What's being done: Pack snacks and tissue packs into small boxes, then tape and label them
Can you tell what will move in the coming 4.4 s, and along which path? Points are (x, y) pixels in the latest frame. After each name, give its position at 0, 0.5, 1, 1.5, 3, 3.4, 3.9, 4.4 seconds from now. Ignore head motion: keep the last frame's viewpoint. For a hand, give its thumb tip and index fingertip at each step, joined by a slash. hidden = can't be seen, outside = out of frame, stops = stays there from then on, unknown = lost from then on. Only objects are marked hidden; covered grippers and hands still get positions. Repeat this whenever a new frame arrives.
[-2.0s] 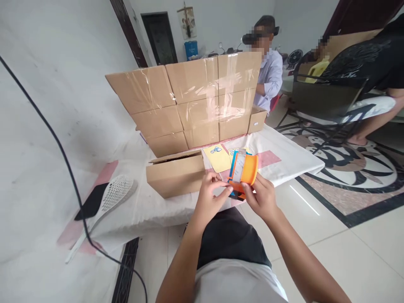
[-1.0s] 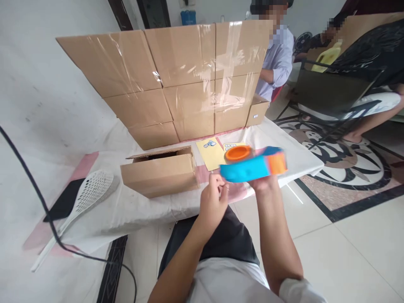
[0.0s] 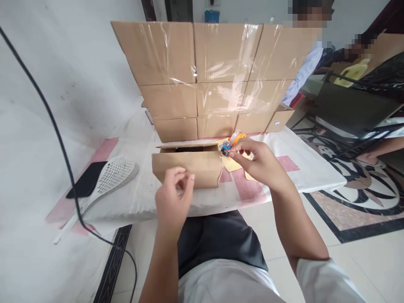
left hand: (194, 173)/(187, 167) (182, 165)/(182, 151) (187, 166)/(191, 155) (234, 189)/(241, 185) (223, 190)/(231, 182) (232, 191)/(224, 172) (234, 192)/(230, 191) (229, 190)/(229, 191)
right hand: (229, 152)/(230, 159) (191, 149)/(193, 155) (227, 131)/(229, 123) (255, 162)/(262, 155) (262, 162)/(263, 161) (238, 197)/(235, 199) (234, 192)/(233, 191) (230, 189)/(229, 192)

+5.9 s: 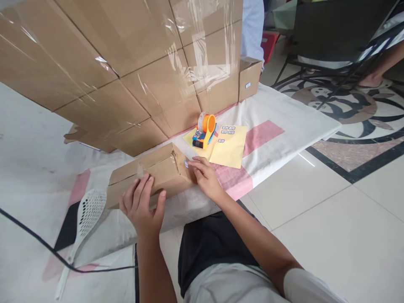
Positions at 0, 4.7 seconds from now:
left hand: (164, 191)/(153, 178) (54, 198)/(24, 186)
right hand: (193, 168)/(184, 165) (174, 186)/(172, 149)

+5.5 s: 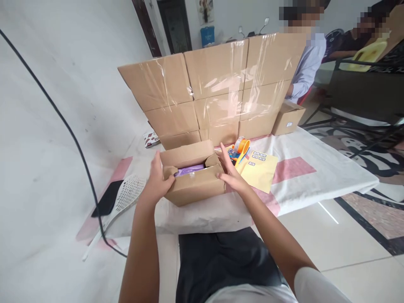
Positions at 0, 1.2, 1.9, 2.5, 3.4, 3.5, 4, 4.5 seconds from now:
orange and blue tape dispenser: (239, 151) (276, 164) (279, 165) (235, 150) (231, 148) stops
left hand: (173, 173)/(159, 150) (265, 183)/(267, 184) (268, 194)/(251, 188) (250, 193)/(232, 191) (173, 188)/(160, 194) (172, 188)/(158, 194) (167, 188)/(155, 191) (189, 181)/(185, 166)
right hand: (213, 173)/(218, 143) (281, 175)/(282, 183) (287, 156)/(293, 170) (236, 143)/(236, 150) (213, 160)/(220, 167) (201, 167)/(208, 173) (197, 162)/(201, 169) (190, 163)/(195, 169)

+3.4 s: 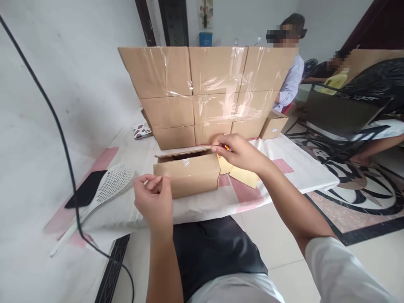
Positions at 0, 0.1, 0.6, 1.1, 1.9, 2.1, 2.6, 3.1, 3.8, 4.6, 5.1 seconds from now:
small cardboard box: (187, 173) (187, 173) (187, 173) (189, 171) (186, 171) (185, 172) (295, 175) (199, 171) (184, 164) stops
yellow label sheet: (244, 175) (244, 175) (244, 175) (244, 175) (244, 175) (244, 175) (244, 175) (244, 175) (237, 166) (251, 195) (258, 195)
left hand: (170, 175)/(156, 180) (169, 175)/(153, 181) (163, 175)/(150, 178) (184, 171)/(181, 157) (199, 184)/(203, 169) (194, 192)/(202, 179) (241, 197)/(249, 192) (190, 181)/(175, 162) (184, 182)/(175, 176) (251, 184)/(248, 171) (230, 175)/(234, 169)
right hand: (212, 149)/(219, 156) (200, 155)/(207, 162) (198, 148)/(201, 155) (187, 154)/(191, 160) (209, 179)/(209, 141) (206, 195)/(209, 148) (302, 190)/(338, 174) (237, 188)/(240, 153) (252, 160)/(251, 152) (259, 175)/(255, 180) (263, 169)/(263, 175)

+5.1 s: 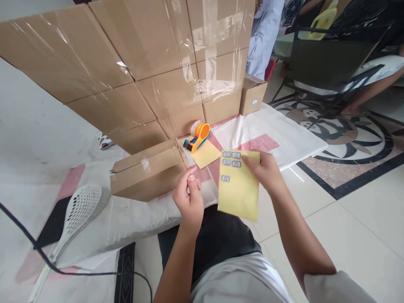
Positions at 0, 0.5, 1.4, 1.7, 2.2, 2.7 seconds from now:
yellow label sheet: (239, 184) (226, 187) (232, 157) stops
small blue-bordered label: (236, 156) (223, 165) (196, 185) (198, 176) (189, 158) (187, 155)
left hand: (194, 177)/(199, 168) (218, 177)/(219, 162) (193, 185)/(192, 182) (195, 184)/(189, 175) (175, 172)/(165, 157) (178, 174)/(166, 159)
right hand: (236, 158)/(239, 163) (219, 177)/(219, 182) (197, 188)/(195, 187) (202, 173)/(201, 178) (190, 155)/(190, 160) (188, 155)/(186, 153)

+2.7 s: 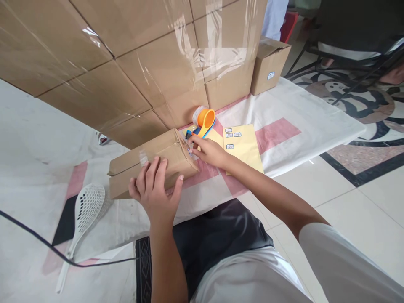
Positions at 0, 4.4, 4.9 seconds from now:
white patterned snack packet: (103, 139) (103, 139) (78, 139)
left hand: (182, 175)/(166, 159) (95, 146)/(76, 139) (76, 144)/(75, 147)

